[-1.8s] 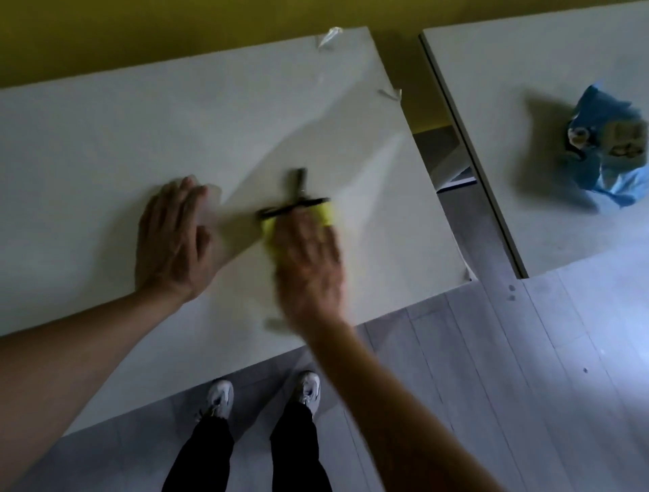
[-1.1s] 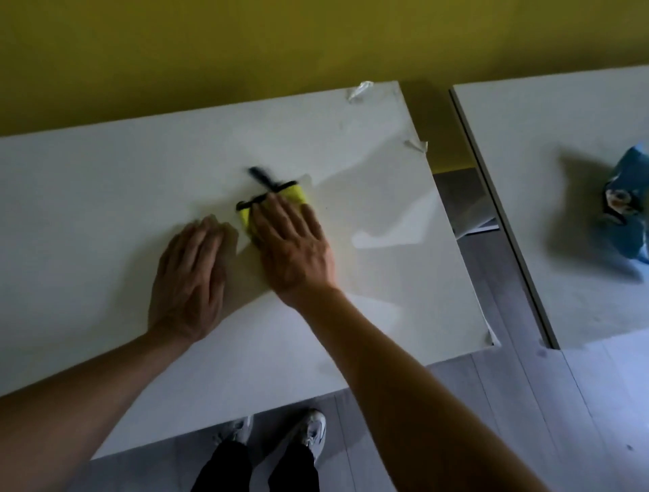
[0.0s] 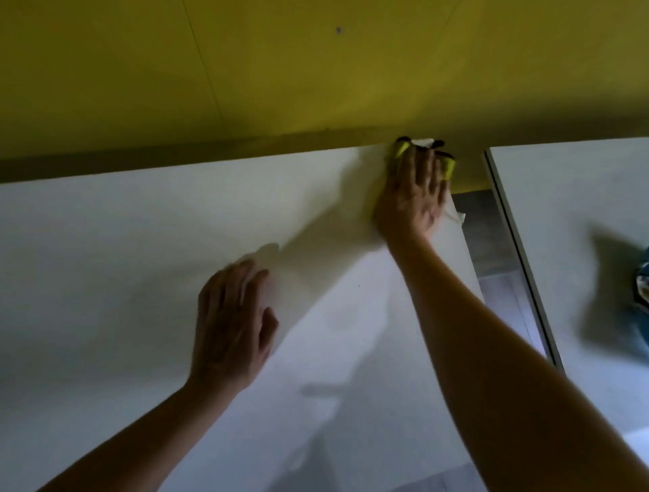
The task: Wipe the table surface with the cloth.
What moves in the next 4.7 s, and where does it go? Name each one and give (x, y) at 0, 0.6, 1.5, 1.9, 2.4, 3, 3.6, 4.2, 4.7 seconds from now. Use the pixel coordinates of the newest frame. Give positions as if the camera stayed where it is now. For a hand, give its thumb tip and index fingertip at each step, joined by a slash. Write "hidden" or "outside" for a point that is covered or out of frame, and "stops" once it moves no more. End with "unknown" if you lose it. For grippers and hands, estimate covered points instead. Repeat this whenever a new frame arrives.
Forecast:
yellow cloth with black trim: (423, 164) (416, 138) (461, 244) (440, 154) (464, 252) (456, 238) (484, 302) (502, 356) (527, 411)
left hand: (264, 306)/(258, 274) (303, 274)/(305, 235) (385, 263)/(386, 229) (380, 264)/(384, 227) (386, 265)/(385, 230) (392, 286)/(394, 248) (390, 287)/(396, 247) (390, 289)/(395, 249) (385, 314)/(395, 274)
right hand: (392, 174)/(412, 148) (393, 151)/(401, 122) (443, 270)/(473, 240) (428, 176)/(445, 154) (459, 269)/(470, 244) (455, 240)/(469, 236) (486, 308)/(486, 303) (505, 363)/(505, 358) (527, 430)/(534, 420)

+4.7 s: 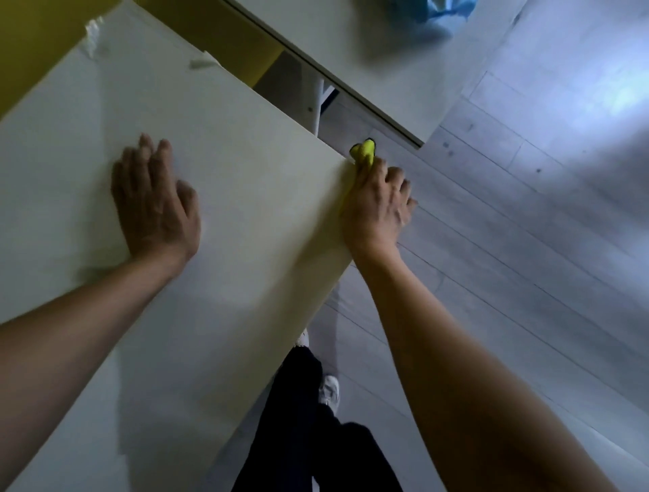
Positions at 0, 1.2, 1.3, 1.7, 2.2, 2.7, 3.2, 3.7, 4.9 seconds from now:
yellow cloth with black trim: (364, 160) (363, 215) (364, 214) (364, 199) (350, 221) (301, 292) (280, 324) (329, 251) (268, 335)
left hand: (180, 185)/(161, 145) (231, 326)/(229, 279) (231, 326)/(230, 279) (231, 325)/(229, 278) (234, 326)/(230, 280) (233, 326)/(232, 280) (224, 328)/(228, 284) (119, 474)/(139, 418) (120, 475)/(139, 419)
right hand: (369, 173)/(378, 163) (384, 205)/(391, 194) (382, 216)/(393, 203) (373, 196)/(404, 202) (363, 222)/(383, 225) (313, 294)/(340, 287) (291, 330)/(317, 313) (339, 261)/(359, 254) (278, 349)/(311, 336)

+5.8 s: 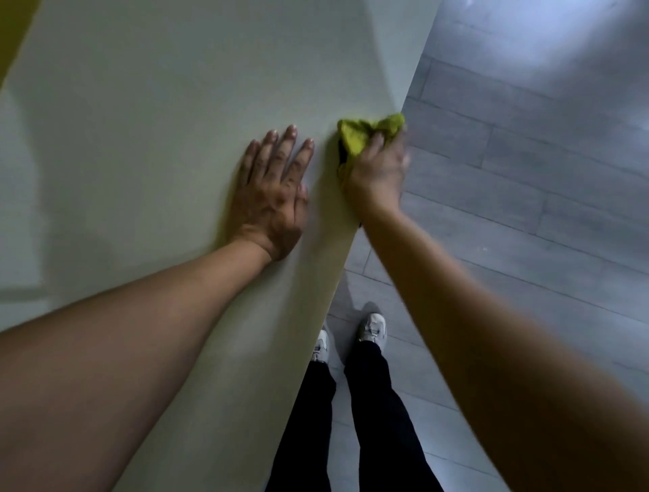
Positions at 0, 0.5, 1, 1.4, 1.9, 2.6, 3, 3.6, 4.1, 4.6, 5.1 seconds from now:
yellow cloth with black trim: (366, 136) (372, 115) (315, 276) (320, 262) (326, 237) (314, 268) outside outside (264, 404) (237, 479) outside
left hand: (302, 184)/(304, 139) (298, 186)/(299, 146) (224, 398)/(221, 350) (225, 396)/(223, 347) (224, 395)/(223, 348) (211, 413)/(210, 363) outside outside/(128, 491) outside outside outside
right hand: (379, 134)/(397, 125) (389, 114)/(403, 111) (328, 276)/(357, 256) (332, 264)/(359, 244) (342, 242)/(370, 230) (327, 274)/(360, 261) outside/(281, 459) outside/(268, 484) (273, 425)/(308, 395) outside/(283, 461) outside

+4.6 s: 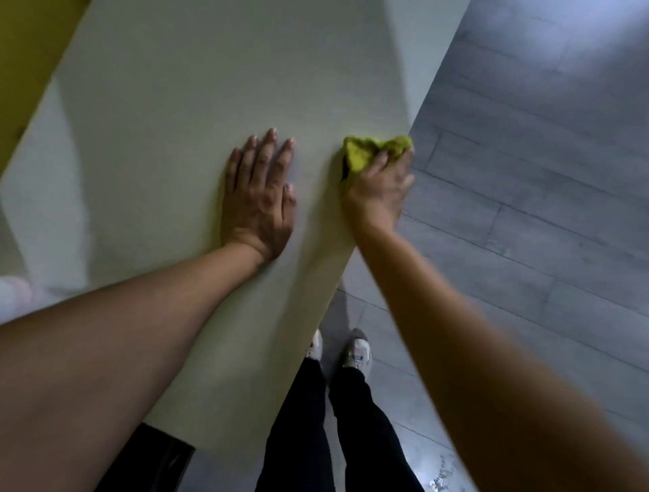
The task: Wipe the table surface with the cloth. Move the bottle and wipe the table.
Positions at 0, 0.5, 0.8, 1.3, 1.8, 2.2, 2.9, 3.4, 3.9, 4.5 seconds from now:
yellow cloth with black trim: (372, 153) (311, 283) (358, 184) (255, 404) (311, 286) (236, 445) (196, 390) (190, 286) (248, 174) (169, 154)
pink and white bottle: (8, 298) (8, 298) (8, 298) (8, 298) (8, 298) (8, 298) (8, 298) (8, 298) outside (118, 282)
left hand: (289, 185)/(285, 143) (287, 187)/(283, 142) (249, 284)/(250, 239) (204, 349)/(203, 305) (200, 348)/(203, 304) (201, 350)/(204, 305) (206, 446)/(180, 401) (63, 356)/(12, 356) outside (200, 345)/(147, 361)
right hand: (389, 152)/(414, 147) (321, 281)/(358, 261) (371, 189)/(398, 184) (262, 408)/(298, 382) (319, 299)/(347, 282) (241, 451)/(280, 421) (193, 390)/(200, 348) (184, 351)/(153, 291) (267, 206)/(228, 169) (164, 175)/(147, 146)

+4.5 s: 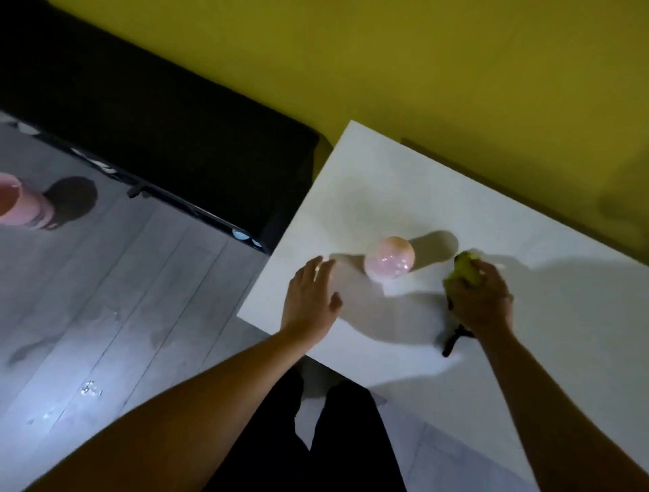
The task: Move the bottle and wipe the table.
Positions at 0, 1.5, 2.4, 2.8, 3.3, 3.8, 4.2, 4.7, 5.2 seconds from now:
yellow cloth with black trim: (465, 282) (251, 300) (331, 164) (301, 213) (327, 171) (351, 121) (411, 152) (421, 160) (408, 152)
left hand: (339, 296)/(330, 260) (314, 333)/(297, 309) (330, 288)/(312, 262) (328, 291)/(313, 264) (328, 261)/(320, 242) (360, 200)/(354, 177) (359, 201)/(357, 175) (364, 199)/(366, 177) (401, 209)/(399, 177)
right hand: (452, 280)/(468, 266) (257, 307)/(236, 300) (326, 171)/(319, 159) (298, 226)/(290, 214) (319, 195)/(312, 181) (348, 122)/(354, 113) (404, 149)/(409, 138) (414, 156)/(420, 145) (402, 152)/(407, 142)

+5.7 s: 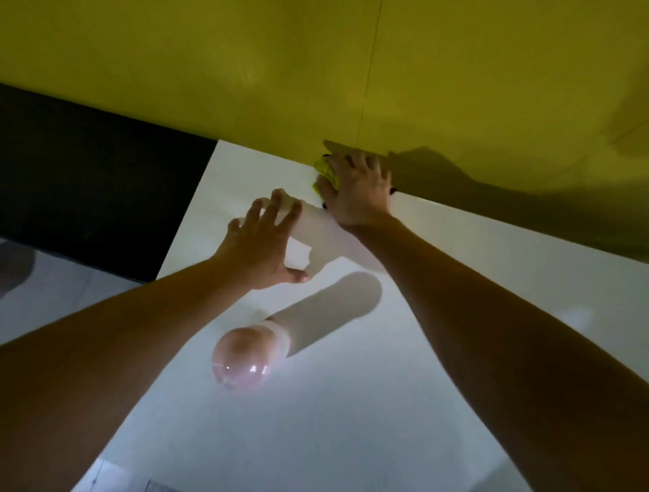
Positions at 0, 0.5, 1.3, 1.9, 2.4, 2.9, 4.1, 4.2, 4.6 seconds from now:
yellow cloth with black trim: (337, 177) (452, 207) (415, 201) (493, 223) (613, 256) (569, 243) (611, 255) (633, 263) outside
left hand: (308, 276)/(297, 199) (361, 269)/(331, 209) (414, 291)/(386, 241) (412, 290)/(387, 243) (426, 294)/(428, 255) (540, 376)/(545, 331) (587, 376)/(578, 320) (589, 377)/(578, 321) (586, 376)/(591, 325)
right hand: (321, 180)/(331, 162) (429, 206)/(439, 194) (402, 200)/(407, 182) (475, 221)/(484, 207) (585, 253)/(597, 245) (554, 241)/(557, 219) (592, 260)/(597, 238) (618, 269)/(619, 244) outside

